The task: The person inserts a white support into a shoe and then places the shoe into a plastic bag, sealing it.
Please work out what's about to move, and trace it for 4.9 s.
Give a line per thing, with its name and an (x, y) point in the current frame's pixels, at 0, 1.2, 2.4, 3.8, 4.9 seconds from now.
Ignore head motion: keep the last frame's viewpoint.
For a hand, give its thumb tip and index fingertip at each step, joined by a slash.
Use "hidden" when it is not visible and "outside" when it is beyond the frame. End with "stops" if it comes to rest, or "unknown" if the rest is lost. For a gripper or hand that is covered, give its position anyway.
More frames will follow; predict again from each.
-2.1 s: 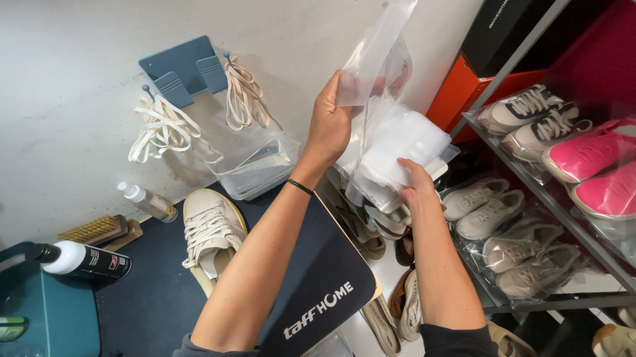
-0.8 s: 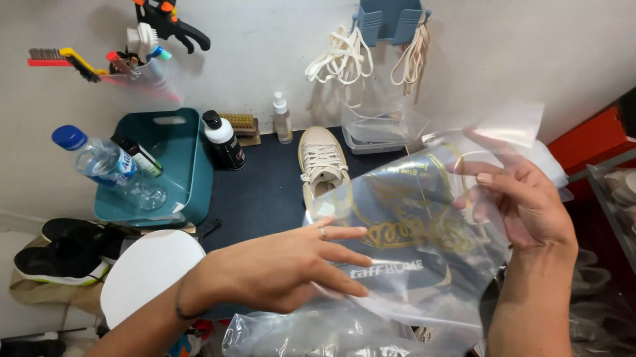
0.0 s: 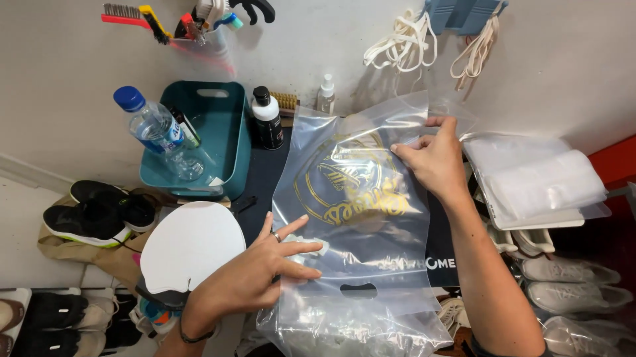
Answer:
clear plastic bag with gold logo: (356, 193) (286, 104) (395, 209) (346, 176) (319, 174)
left hand: (291, 275)/(321, 282) (145, 166)/(171, 145) (269, 195)/(261, 165) (266, 216)/(277, 239) (227, 197)/(221, 198)
right hand: (395, 144)/(427, 127) (453, 119)/(447, 119) (505, 144)/(505, 162) (412, 134)/(411, 141) (418, 109)/(412, 121)

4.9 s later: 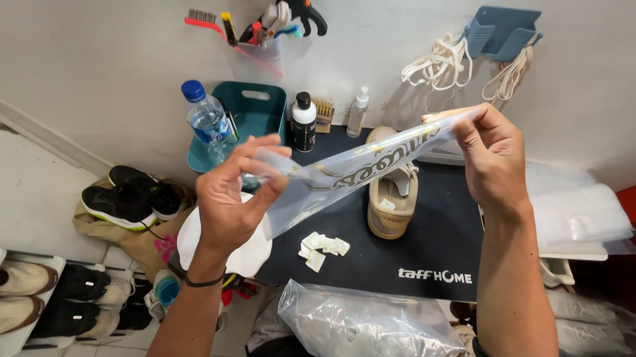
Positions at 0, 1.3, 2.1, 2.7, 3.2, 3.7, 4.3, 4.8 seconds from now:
clear plastic bag with gold logo: (363, 167) (339, 154) (343, 167) (343, 172) (351, 169) (321, 168) (300, 170) (300, 170)
left hand: (284, 176)/(278, 177) (255, 136)/(229, 116) (275, 171)/(248, 136) (278, 176)/(269, 149) (271, 191)/(270, 193) (264, 198)/(262, 192) (281, 218)/(274, 207) (318, 356)/(330, 297)
right hand: (457, 118)/(449, 130) (407, 141)/(437, 92) (412, 160)/(421, 124) (412, 166)/(407, 134) (408, 128)/(410, 123) (375, 136)/(375, 114) (431, 186)/(426, 192) outside/(413, 308)

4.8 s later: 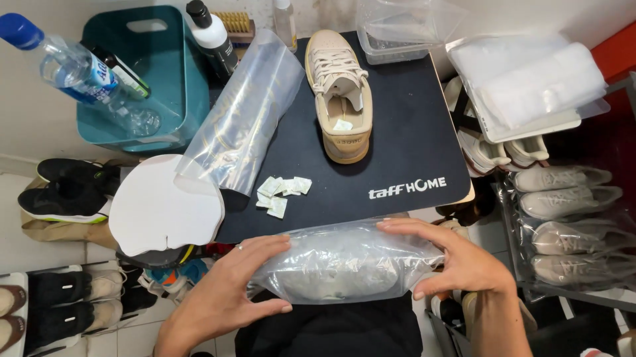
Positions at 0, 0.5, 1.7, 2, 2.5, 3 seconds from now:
clear zip bag of white sachets: (346, 263) (350, 285) (534, 301) outside (618, 48) (571, 62)
left hand: (291, 307)/(292, 244) (300, 325)/(301, 239) (507, 255)/(492, 256) (625, 122)/(548, 102) (611, 11)/(561, 11) (564, 26)/(565, 2)
right hand: (411, 297)/(382, 232) (398, 278)/(388, 245) (562, 329)/(502, 275) outside outside/(635, 34) (569, 62)/(584, 85)

